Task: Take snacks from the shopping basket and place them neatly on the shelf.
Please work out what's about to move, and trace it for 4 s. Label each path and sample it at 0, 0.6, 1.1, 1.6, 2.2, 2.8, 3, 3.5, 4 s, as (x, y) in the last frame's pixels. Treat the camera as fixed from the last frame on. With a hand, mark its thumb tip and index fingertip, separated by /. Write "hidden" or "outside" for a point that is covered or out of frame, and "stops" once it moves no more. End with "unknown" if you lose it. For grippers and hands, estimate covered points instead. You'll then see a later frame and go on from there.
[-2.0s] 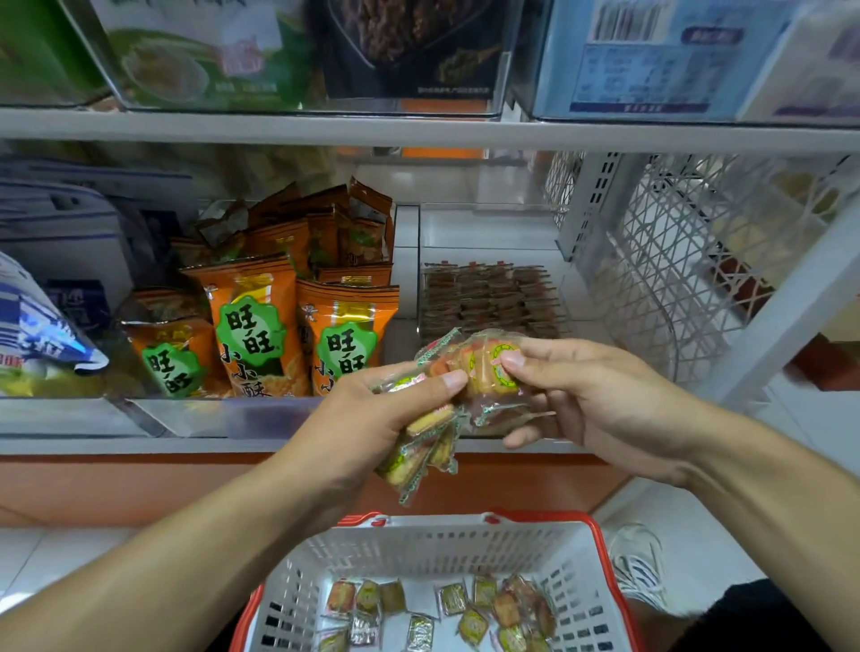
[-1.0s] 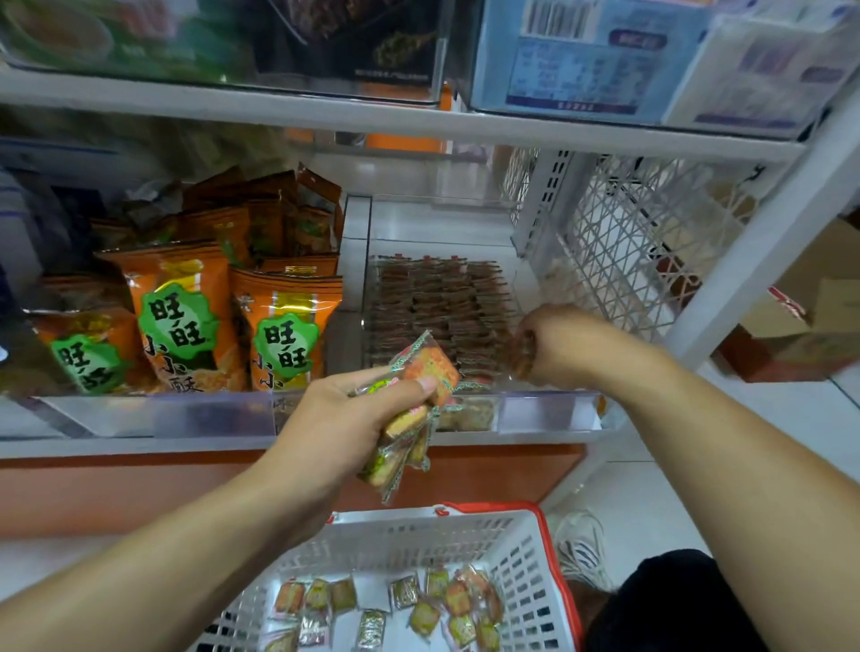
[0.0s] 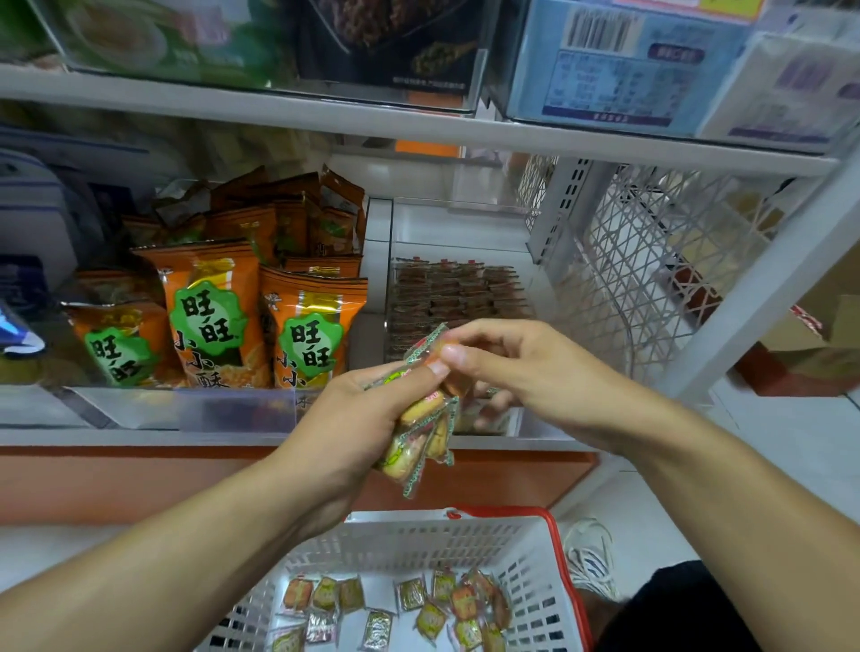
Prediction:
bunch of wrapped yellow-orange snacks: (421, 417) (402, 418) (419, 422) (404, 403) (385, 381) (422, 428) (420, 428) (396, 418) (387, 390)
small stack of wrapped yellow-pink snacks: hidden hidden hidden (440, 355) (458, 316) (532, 357) (530, 357) hidden hidden
left hand: (451, 367)/(462, 377) (364, 317)/(406, 391) (419, 342)/(429, 409) (405, 333)/(409, 354) (379, 302)/(385, 330) (429, 347)/(433, 378) (421, 340)/(434, 373) (357, 324)/(418, 368) (335, 305)/(390, 340)
right hand: (443, 350)/(431, 359) (427, 389)/(404, 356) (435, 394)/(439, 368) (436, 380)/(419, 362) (463, 328)/(436, 323) (550, 384)/(529, 366) (535, 384)/(537, 375) (522, 353)/(530, 339) (384, 419)/(396, 355)

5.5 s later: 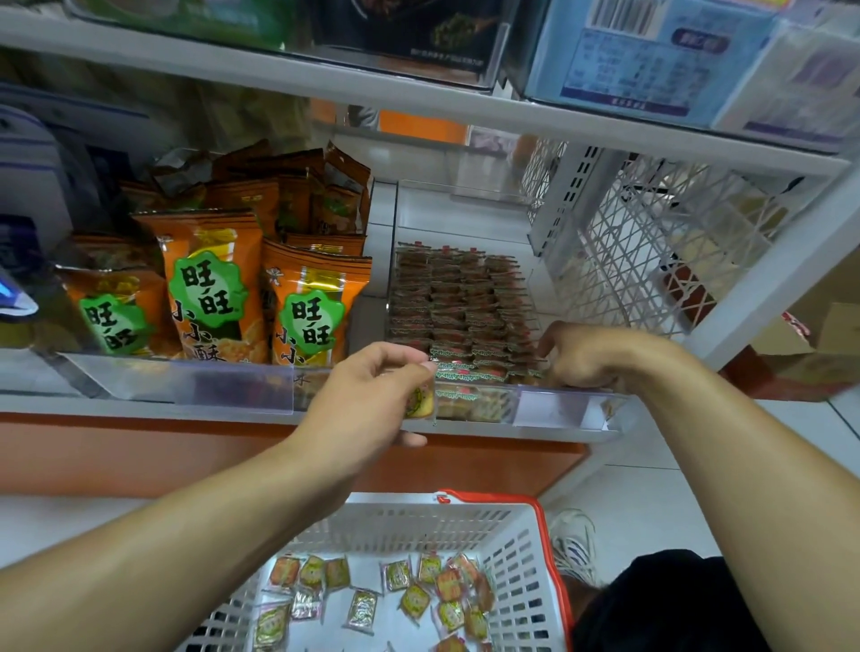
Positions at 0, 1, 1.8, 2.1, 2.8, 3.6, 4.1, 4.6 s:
bunch of wrapped yellow-orange snacks: (419, 401) (421, 399) (433, 376) (451, 382) (512, 305) hidden hidden hidden
left hand: (430, 354)/(434, 356) (433, 358)/(438, 358) (406, 349)/(431, 337) (452, 349)/(441, 331) (463, 370)/(470, 339) (484, 425)/(492, 332) (483, 428)/(494, 341) (483, 449)/(492, 348)
right hand: (542, 384)/(539, 361) (541, 377)/(550, 366) (439, 364)/(440, 328) (441, 398)/(434, 360) (503, 313)/(509, 292) (534, 275)/(535, 261) (543, 258)/(531, 253) (518, 325)/(514, 339)

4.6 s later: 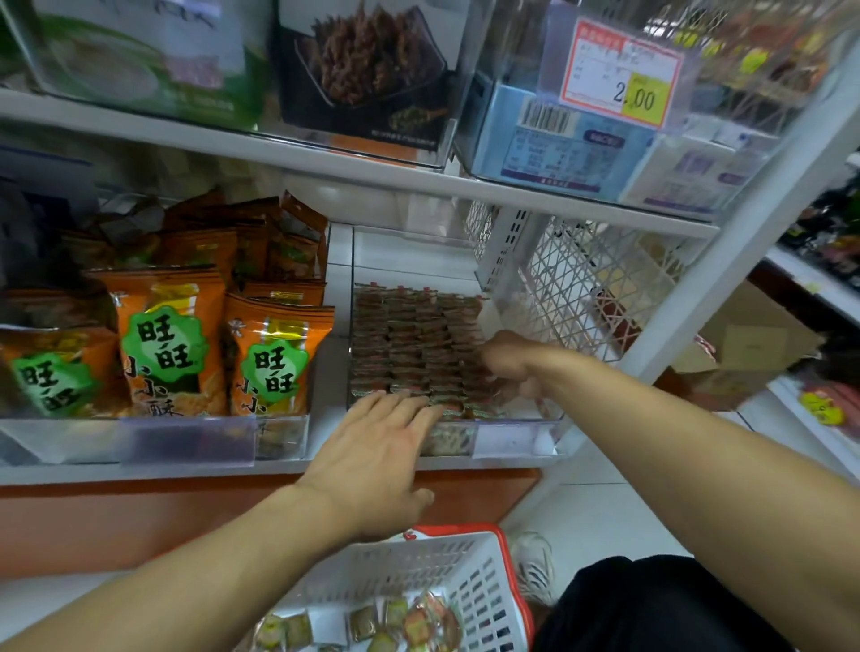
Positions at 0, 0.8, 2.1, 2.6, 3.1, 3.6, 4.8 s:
bunch of wrapped yellow-orange snacks: hidden hidden hidden outside outside outside (394, 462)
left hand: (447, 484)/(450, 386) (451, 492)/(448, 391) outside outside outside outside (415, 353)/(451, 412)
right hand: (471, 360)/(469, 374) (459, 342)/(447, 350) outside outside outside (416, 648)/outside (392, 433)/(379, 394)

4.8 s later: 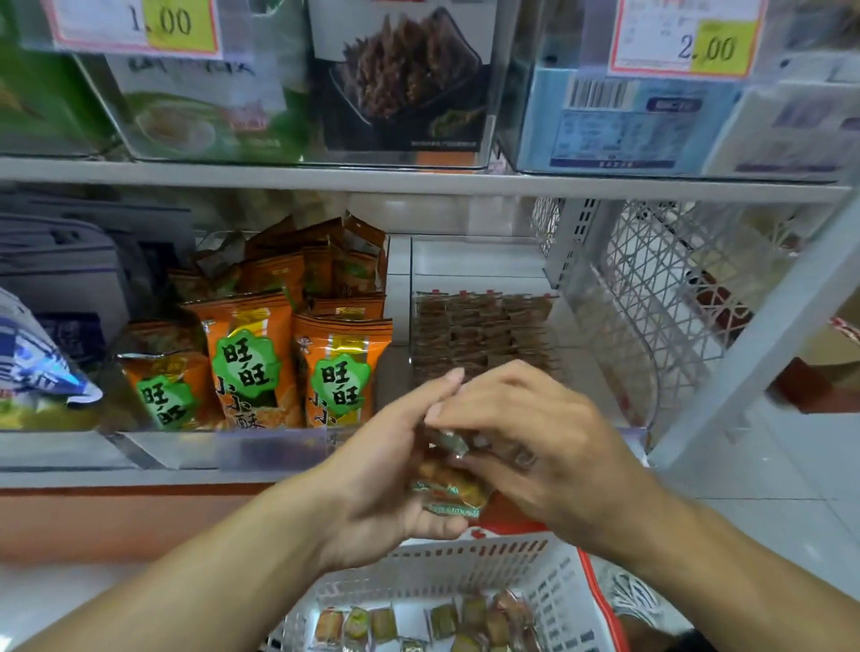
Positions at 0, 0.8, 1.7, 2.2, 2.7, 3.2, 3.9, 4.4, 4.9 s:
bunch of wrapped yellow-orange snacks: (453, 477) (475, 414) (485, 439) (481, 448) (488, 432) (469, 435) (477, 441) (481, 411) (461, 402)
small stack of wrapped orange snacks: hidden hidden hidden hidden hidden hidden hidden (494, 399) (533, 350)
left hand: (469, 363)/(512, 423) (486, 404)/(501, 399) (511, 484)/(499, 454) (476, 523)/(498, 443) (499, 501)/(491, 427) (488, 460)/(491, 463) (487, 415)/(494, 480) (513, 444)/(493, 438) (517, 422)/(495, 384)
right hand: (450, 447)/(432, 407) (509, 406)/(479, 365) (509, 423)/(489, 396) (524, 428)/(481, 411) (525, 434)/(486, 414) (508, 413)/(473, 389) (512, 403)/(471, 402) (501, 444)/(487, 354) (526, 386)/(522, 333)

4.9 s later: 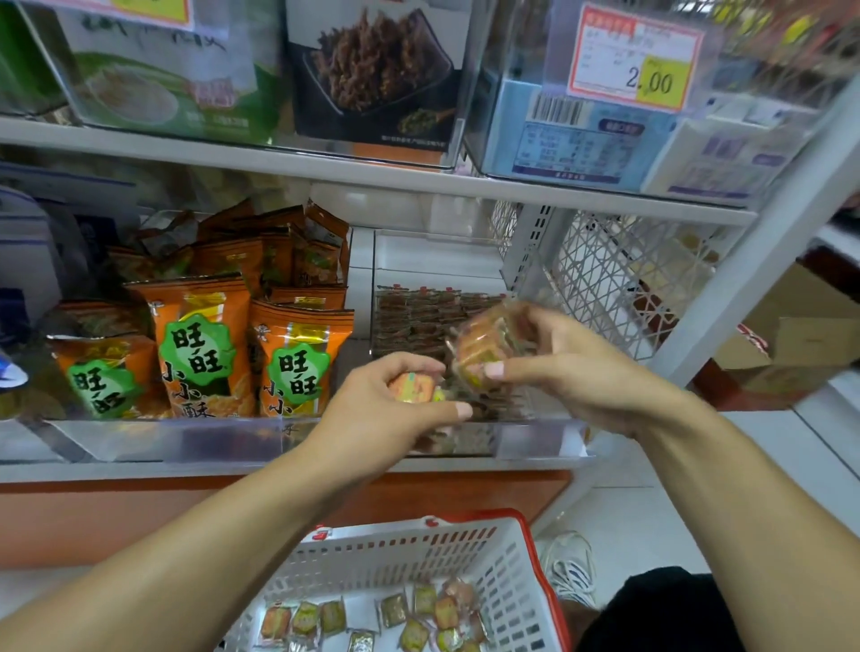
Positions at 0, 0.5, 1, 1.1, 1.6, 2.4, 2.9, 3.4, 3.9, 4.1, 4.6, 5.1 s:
bunch of wrapped yellow-orange snacks: (419, 393) (423, 387) (423, 389) (426, 390) (430, 362) (423, 360) (464, 368) hidden hidden hidden hidden hidden
small stack of wrapped orange snacks: (489, 344) (501, 315) (498, 317) (493, 316) hidden hidden hidden hidden hidden hidden hidden hidden
left hand: (472, 411)/(452, 375) (472, 398)/(455, 371) (468, 402)/(456, 378) (453, 382)/(457, 373) (434, 372)/(406, 301) (398, 363)/(405, 347) (433, 387)/(434, 354) (465, 474)/(463, 376) (454, 474)/(458, 378) (439, 488)/(447, 455) outside outside
right hand: (482, 378)/(480, 328) (511, 327)/(505, 301) (498, 336)/(499, 301) (503, 332)/(502, 307) (423, 369)/(424, 346) (458, 379)/(426, 353) (456, 389)/(457, 348) (517, 327)/(517, 323) (512, 329)/(509, 318) (508, 348)/(503, 348) outside outside

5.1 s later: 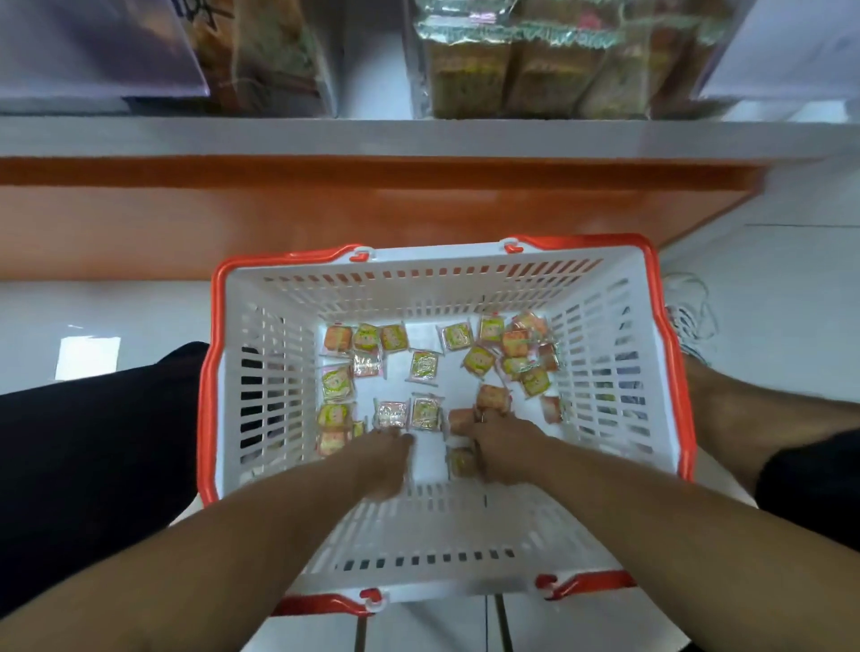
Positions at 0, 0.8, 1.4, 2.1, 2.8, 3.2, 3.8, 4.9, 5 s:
bunch of wrapped yellow-orange snacks: hidden (424, 469) (480, 330) outside outside outside hidden hidden hidden
wrapped snack with yellow label: hidden hidden (524, 341) outside hidden hidden hidden hidden hidden
left hand: (389, 471)/(403, 441) (423, 480)/(410, 461) (509, 290)/(505, 310) unknown
right hand: (489, 471)/(469, 434) (460, 467)/(456, 450) (532, 351)/(527, 340) outside unknown

